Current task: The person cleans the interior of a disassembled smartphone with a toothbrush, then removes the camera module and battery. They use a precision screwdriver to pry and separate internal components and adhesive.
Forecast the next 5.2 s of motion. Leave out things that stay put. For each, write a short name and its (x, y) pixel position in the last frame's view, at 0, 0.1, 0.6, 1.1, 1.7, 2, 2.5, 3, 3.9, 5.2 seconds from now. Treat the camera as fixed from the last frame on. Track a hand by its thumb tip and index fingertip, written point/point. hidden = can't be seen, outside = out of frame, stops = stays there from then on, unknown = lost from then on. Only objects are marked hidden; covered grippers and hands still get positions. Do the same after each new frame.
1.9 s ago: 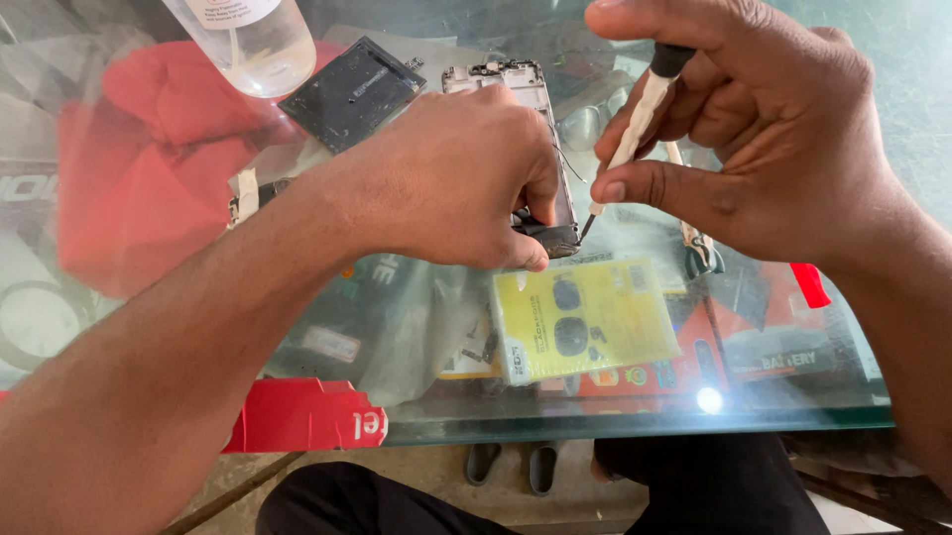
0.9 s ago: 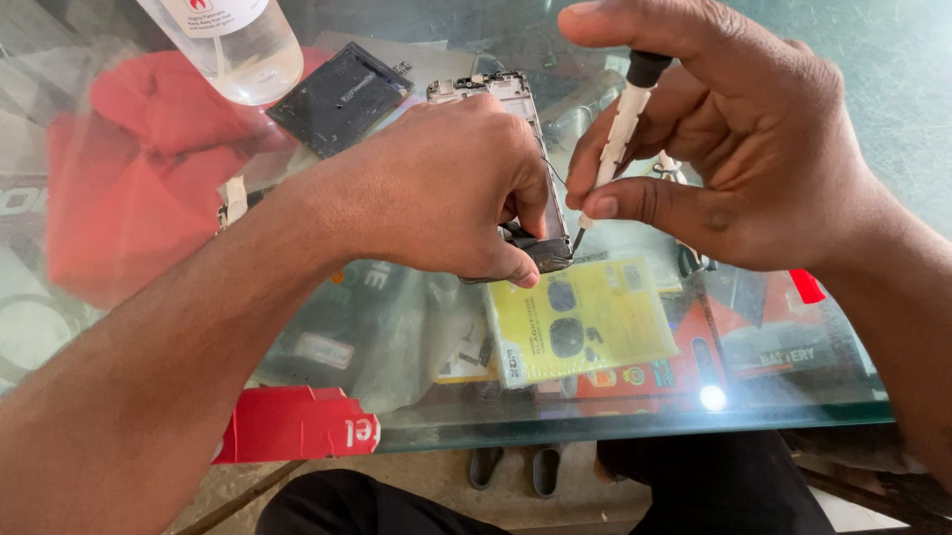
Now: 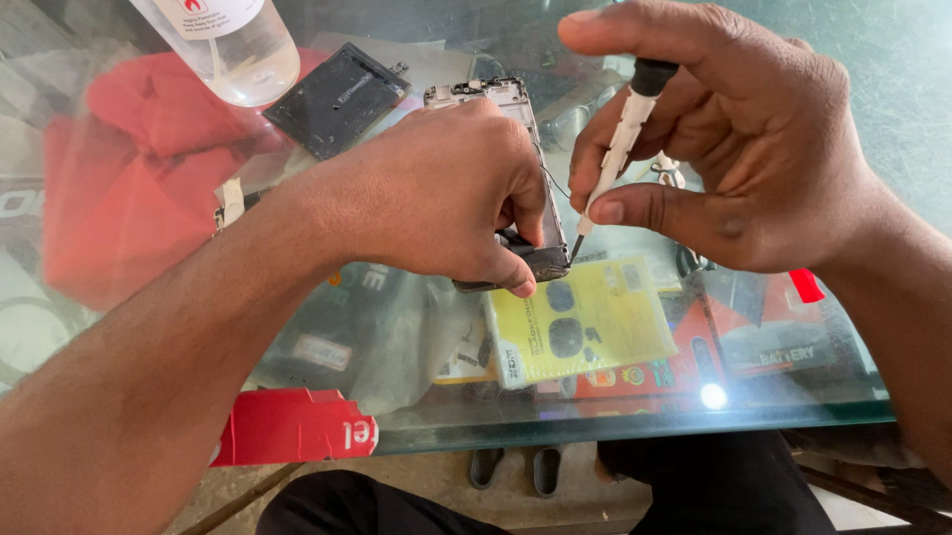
white precision screwdriver with black cap: (617, 153) (614, 153) (615, 157) (627, 141) (659, 102) (661, 99) (620, 123) (629, 116) (625, 123) (663, 83)
left hand: (521, 294)/(528, 238) (519, 295)/(526, 239) (519, 297)/(529, 237) (522, 297)/(525, 240) (545, 277)/(554, 219) (537, 249)/(544, 221) (524, 226)/(536, 216) (514, 218)/(534, 215) (514, 223)/(544, 229) (532, 232)/(516, 228)
right hand: (598, 207)/(582, 41) (591, 211)/(587, 37) (589, 218)/(576, 35) (603, 174)/(604, 3) (629, 126)/(661, 55) (634, 128)/(650, 81) (594, 153)/(612, 2) (602, 147)/outside (592, 151)/(615, 18) (643, 101)/(663, 99)

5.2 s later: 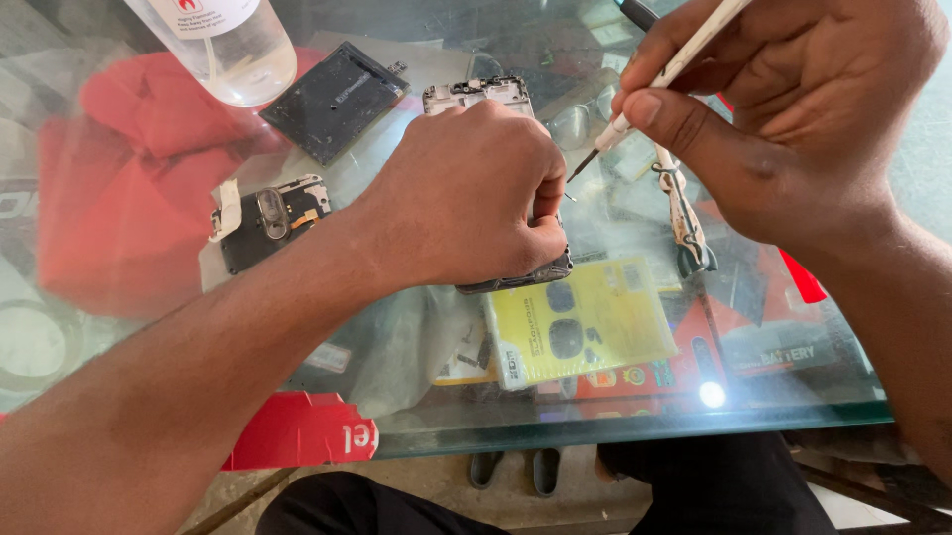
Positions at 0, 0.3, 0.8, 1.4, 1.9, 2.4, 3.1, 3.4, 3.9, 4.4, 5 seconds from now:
left hand: (533, 230)/(518, 227) (535, 221)/(528, 218) (535, 230)/(525, 231) (534, 213)/(531, 222) (535, 206)/(534, 218) (542, 217)/(520, 218) (529, 210)/(524, 217) (500, 107)/(483, 92) (321, 99)/(321, 88) (390, 49)/(388, 34) (494, 289)/(535, 226)

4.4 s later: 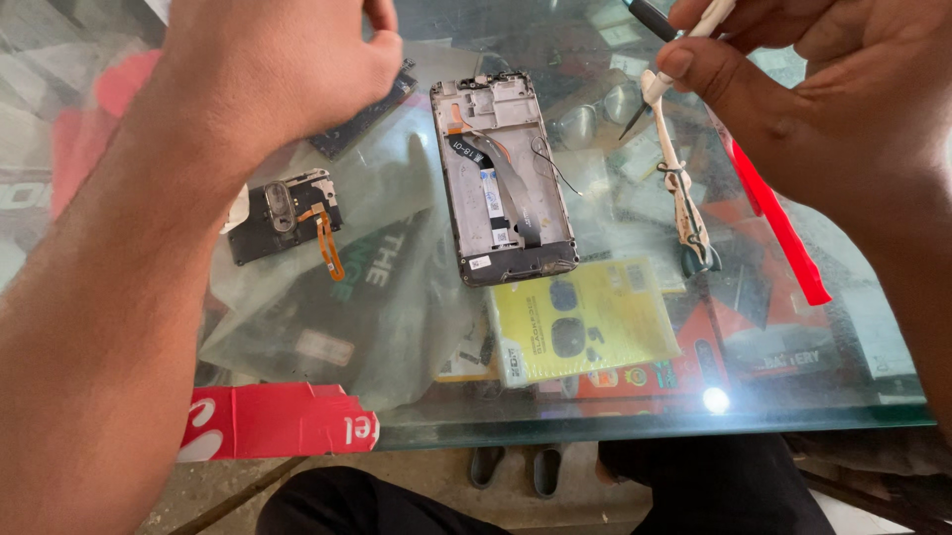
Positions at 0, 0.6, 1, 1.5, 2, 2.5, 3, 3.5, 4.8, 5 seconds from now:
white precision screwdriver with black cap: hidden (676, 94) (635, 123) (621, 130) (575, 169) (582, 131) (592, 168) (568, 166) hidden hidden
opened smartphone chassis: (501, 177) (503, 173) (509, 163) (508, 161) (507, 158) (503, 160) (502, 162) (500, 163) stops
left hand: (395, 45)/(394, 29) (492, 286)/(535, 224) (515, 275)/(545, 202) (489, 272)/(490, 223) (497, 273)/(480, 224) (493, 276)/(476, 231) stops

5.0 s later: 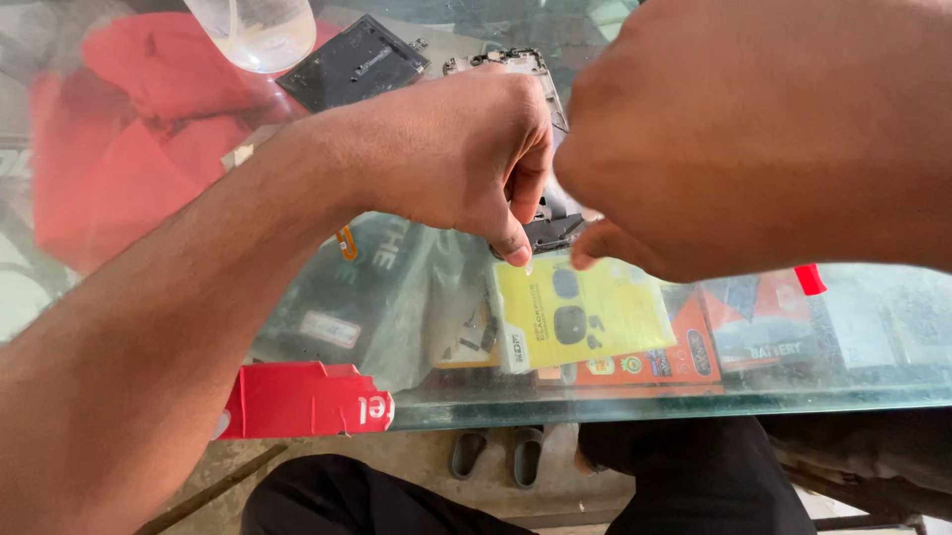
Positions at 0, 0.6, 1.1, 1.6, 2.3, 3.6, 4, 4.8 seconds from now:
white precision screwdriver with black cap: hidden hidden (577, 211) (601, 128) (621, 133) (607, 132) (614, 123) (617, 120)
left hand: (512, 263)/(499, 219) (515, 266)/(518, 211) (513, 261)/(516, 207) (516, 259)/(504, 223) (518, 259)/(512, 221) (515, 264)/(511, 219) (513, 264)/(509, 221) (513, 263)/(516, 217)
right hand: (642, 186)/(617, 169) (621, 205)/(615, 171) (640, 190)/(571, 211) (581, 172)/(575, 83) (615, 195)/(678, 41) (587, 218)/(638, 37) (594, 194)/(648, 8) (596, 188)/(635, 5)

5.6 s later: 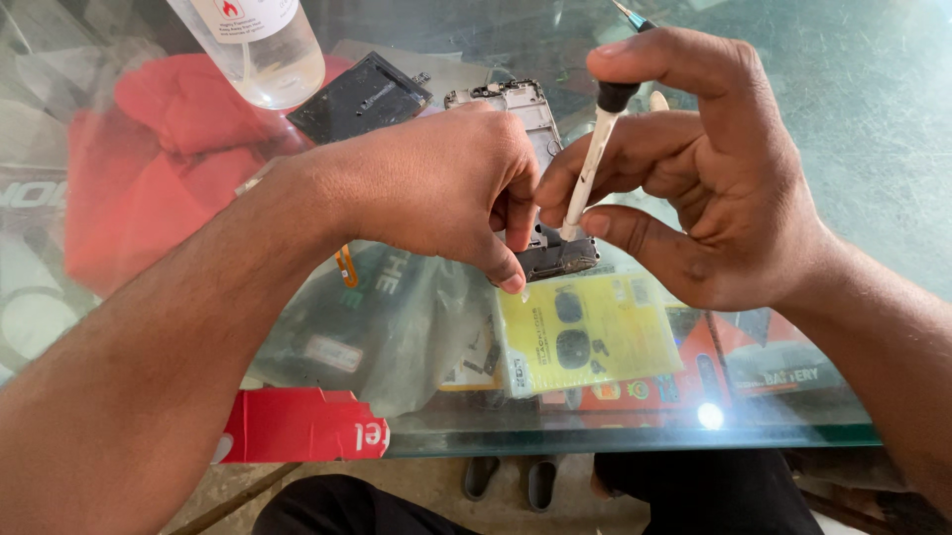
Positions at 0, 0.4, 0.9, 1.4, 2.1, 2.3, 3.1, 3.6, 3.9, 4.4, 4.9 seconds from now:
white precision screwdriver with black cap: (591, 165) (595, 155) (596, 156) (597, 157) (587, 176) (594, 160) (597, 157) (602, 159) (602, 160) (615, 152) (605, 159)
right hand: (581, 234)/(630, 81) (583, 224)/(618, 49) (582, 215)/(621, 43) (581, 221)/(618, 52) (575, 248)/(594, 84) (584, 222)/(612, 56) (578, 218)/(609, 54) (582, 217)/(614, 54) (581, 219)/(612, 58) (586, 210)/(620, 44) (583, 217)/(620, 56)

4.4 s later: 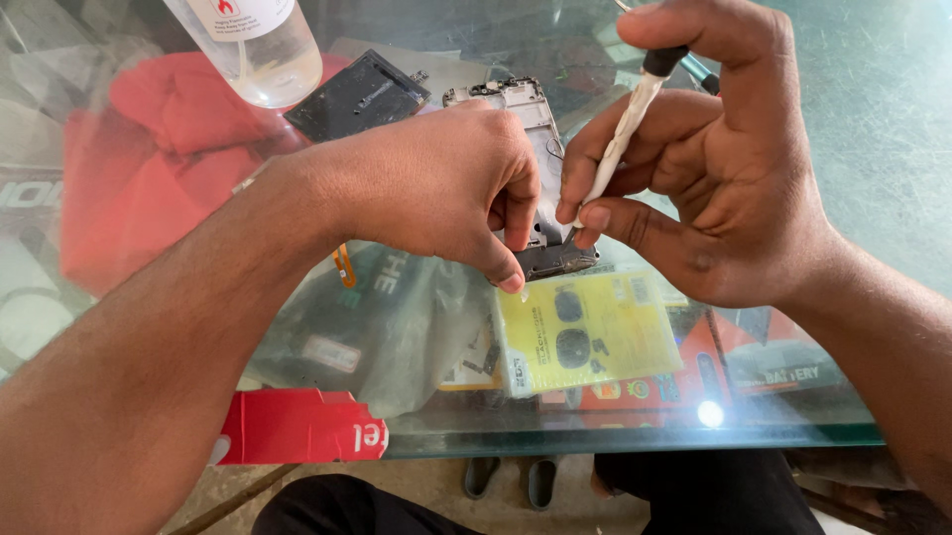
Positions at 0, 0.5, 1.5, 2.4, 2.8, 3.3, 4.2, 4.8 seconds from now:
white precision screwdriver with black cap: (616, 149) (605, 156) (607, 157) (609, 156) (619, 149) (660, 113) (723, 71) (687, 71)
right hand: (587, 208)/(620, 38) (583, 214)/(621, 50) (582, 221)/(617, 55) (584, 217)/(622, 55) (588, 207)/(629, 40) (613, 175)/outside (697, 82)/(685, 92) (658, 103)/(669, 85)

